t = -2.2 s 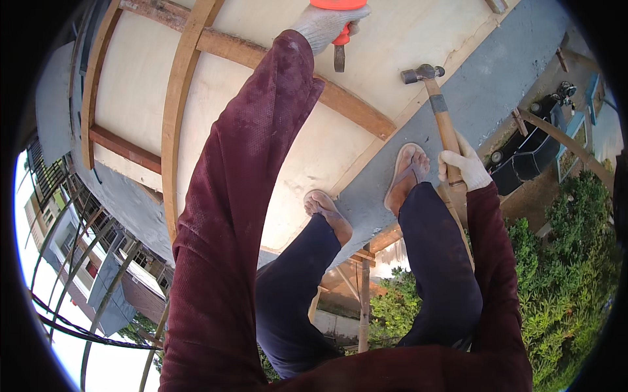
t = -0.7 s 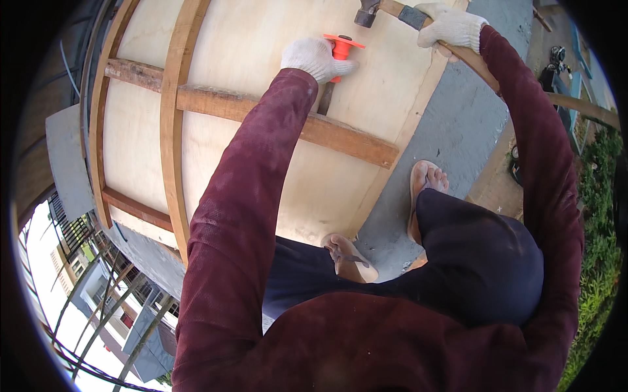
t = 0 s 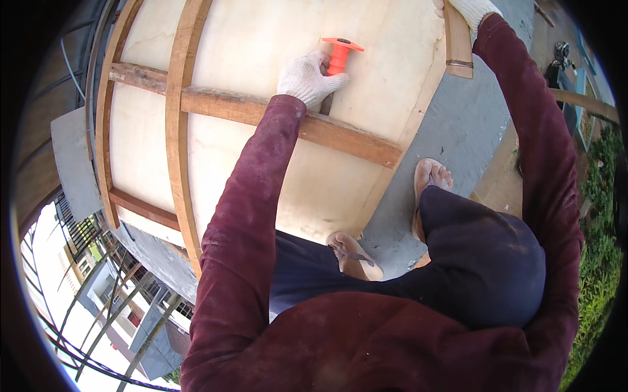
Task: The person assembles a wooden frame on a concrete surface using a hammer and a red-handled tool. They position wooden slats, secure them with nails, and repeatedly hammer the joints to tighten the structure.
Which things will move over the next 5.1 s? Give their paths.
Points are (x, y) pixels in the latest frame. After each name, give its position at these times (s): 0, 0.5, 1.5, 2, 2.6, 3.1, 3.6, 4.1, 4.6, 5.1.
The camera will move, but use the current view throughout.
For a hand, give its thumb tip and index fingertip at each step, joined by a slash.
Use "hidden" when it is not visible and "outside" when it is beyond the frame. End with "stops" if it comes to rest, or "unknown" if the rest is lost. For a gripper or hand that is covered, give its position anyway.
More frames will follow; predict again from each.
ball-peen hammer with wooden handle: (457, 34) (455, 34) (421, 6) (399, 36) (398, 35) (389, 34) (400, 37) (290, 27) (160, 98) (145, 124)
chisel with red-orange handle: (336, 69) (334, 68) (335, 74) (338, 58) (339, 63) (184, 120) (142, 130) (141, 127) (152, 118) (163, 121)
left hand: (347, 77)/(330, 69) (343, 80)/(325, 65) (345, 89)/(328, 72) (346, 63)/(328, 64) (341, 67)/(341, 61) (175, 99)/(169, 99) (135, 120)/(138, 121) (143, 113)/(145, 113) (167, 104)/(158, 109) (168, 104)/(156, 108)
right hand: outside outside (401, 13)/(402, 7) (386, 44)/(390, 38) (386, 45)/(389, 38) (378, 46)/(381, 40) (385, 35)/(390, 35) (283, 60)/(287, 31) (176, 123)/(140, 90) (157, 132)/(142, 112)

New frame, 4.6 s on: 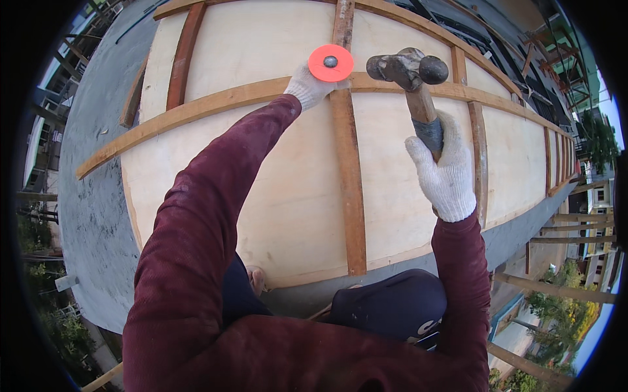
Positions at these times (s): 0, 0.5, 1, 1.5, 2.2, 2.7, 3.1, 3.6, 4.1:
ball-peen hammer with wooden handle: (428, 132) (383, 94) (382, 88) (380, 79) (380, 68) (384, 85) (370, 91) (371, 84) (420, 193)
chisel with red-orange handle: (331, 67) (327, 77) (331, 76) (332, 71) (334, 70) (334, 73) (327, 76) (333, 74) (353, 80)
left hand: (352, 85)/(336, 70) (349, 85)/(337, 68) (350, 87)/(336, 71) (349, 80)/(337, 70) (346, 82)/(335, 70) (348, 82)/(336, 69) (349, 84)/(339, 71) (346, 85)/(336, 72) (357, 93)/(362, 58)
right hand: (408, 141)/(430, 113) (375, 106)/(387, 89) (376, 99)/(389, 85) (372, 84)/(387, 75) (374, 73)/(388, 68) (376, 87)/(390, 81) (363, 102)/(379, 96) (365, 95)/(380, 92) (410, 196)/(421, 193)

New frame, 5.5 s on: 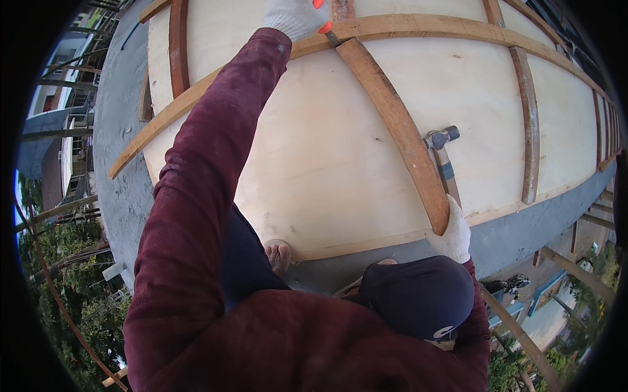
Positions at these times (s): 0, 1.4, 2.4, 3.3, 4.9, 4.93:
ball-peen hammer with wooden handle: (446, 171) (446, 171) (446, 171) (437, 172) (536, 205) (534, 204)
chisel with red-orange handle: (323, 24) (324, 27) (323, 33) (299, 30) (404, 93) (406, 93)
orange-brown wooden slat: (404, 127) (405, 166) (89, 79) hidden hidden hidden
left hand: (320, 7)/(320, 0) (305, 14)/(304, 12) (308, 27)/(302, 20) (282, 18)/(280, 13) (400, 98)/(383, 70) (401, 98)/(385, 70)
right hand: (430, 228)/(450, 195) (394, 271)/(402, 262) (192, 148)/(205, 129) (446, 207)/(453, 190) (531, 215)/(532, 217) (530, 216)/(532, 218)

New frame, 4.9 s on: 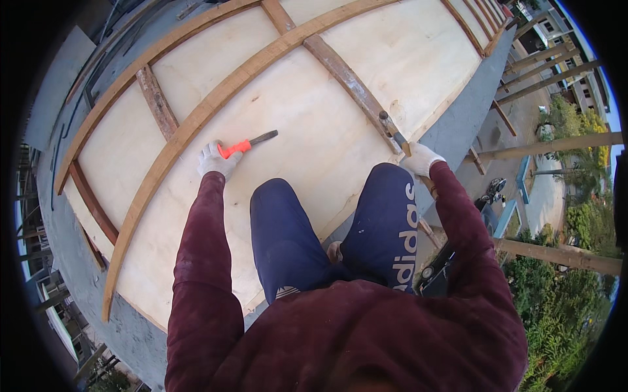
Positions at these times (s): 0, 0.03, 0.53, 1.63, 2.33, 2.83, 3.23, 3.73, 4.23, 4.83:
ball-peen hammer with wooden handle: (403, 145) (402, 145) (425, 172) (439, 118) (446, 113) (432, 95) (464, 96) (461, 97) (453, 92) (430, 90)
chisel with red-orange handle: (240, 148) (242, 147) (252, 146) (387, 59) (383, 84) stops
left hand: (239, 156)/(218, 143) (240, 154)/(219, 142) (243, 154)/(224, 140) (397, 51)/(396, 41) (398, 81)/(391, 61) (391, 89)/(382, 76) (389, 89)/(380, 78) (388, 88)/(377, 80) stops
right hand: (401, 158)/(408, 156) (401, 160)/(409, 156) (412, 192)/(415, 193) (435, 127)/(432, 118) (447, 113)/(440, 113) (437, 84)/(433, 90) (463, 70)/(460, 74) (457, 72)/(457, 75) (446, 75)/(446, 78) (433, 90)/(430, 89)

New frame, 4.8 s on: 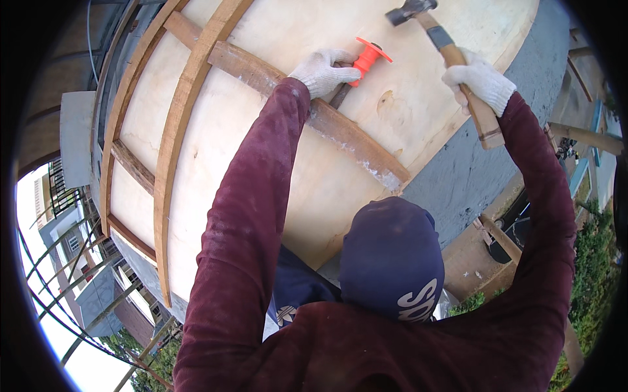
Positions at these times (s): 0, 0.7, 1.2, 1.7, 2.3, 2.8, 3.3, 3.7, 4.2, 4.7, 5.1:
ball-peen hammer with wooden handle: (452, 61) (435, 93) (433, 90) (447, 67) (450, 59) (445, 64) (126, 54) (86, 41) (91, 97) (87, 85) (133, 98)
chisel with red-orange handle: (359, 69) (367, 90) outside (150, 86) (165, 54) (191, 42) (191, 44) (189, 49) (188, 46) (189, 47) (194, 49)
wooden slat with white stains: (319, 115) (319, 115) (319, 115) (291, 95) (286, 109) stops
left hand: (360, 75)/(355, 66) (380, 99)/(366, 87) outside (133, 73)/(138, 71) (175, 40)/(170, 41) (206, 41)/(193, 40) (209, 41)/(202, 39) (205, 48)/(200, 46) (202, 42)/(200, 42) (202, 45)/(197, 44) (204, 40)/(199, 37)
right hand: (451, 68)/(451, 62) (421, 108)/(424, 100) (396, 136)/(415, 102) (389, 152)/(384, 113) (442, 88)/(461, 70) (432, 85)/(434, 73) (169, 74)/(169, 30) (130, 61)/(143, 19) (134, 83)/(145, 45) (128, 69)/(153, 29) (182, 64)/(198, 35)

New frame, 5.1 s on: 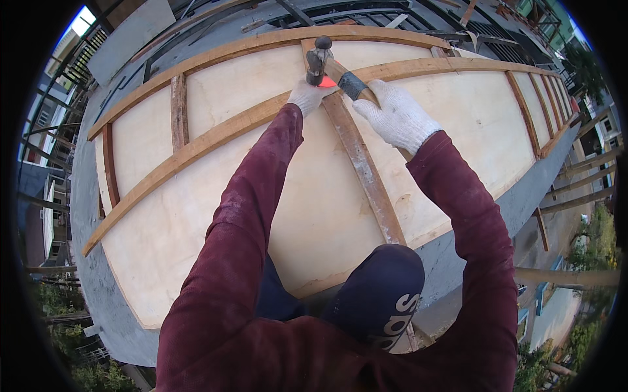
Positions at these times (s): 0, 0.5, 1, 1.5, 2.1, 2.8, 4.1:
ball-peen hammer with wooden handle: (355, 90) (383, 108) (441, 179) (431, 177) (431, 177) (431, 177) (448, 158)
chisel with red-orange handle: (324, 82) (322, 77) (335, 73) (333, 71) (312, 89) (269, 178) (247, 176)
wooden slat with white stains: (365, 169) (365, 169) (365, 169) (365, 171) (315, 195) (155, 143) hidden
left hand: (337, 85)/(331, 78) (334, 92)/(325, 74) (338, 82)/(332, 68) (338, 78)/(329, 72) (308, 79)/(298, 73) (257, 180)/(254, 182) (237, 167)/(238, 170)
right hand: (360, 98)/(372, 91) (375, 117)/(385, 116) (427, 184)/(440, 179) (376, 248)/(385, 234) (317, 279)/(316, 264) (226, 184)/(228, 139) (409, 178)/(421, 163)

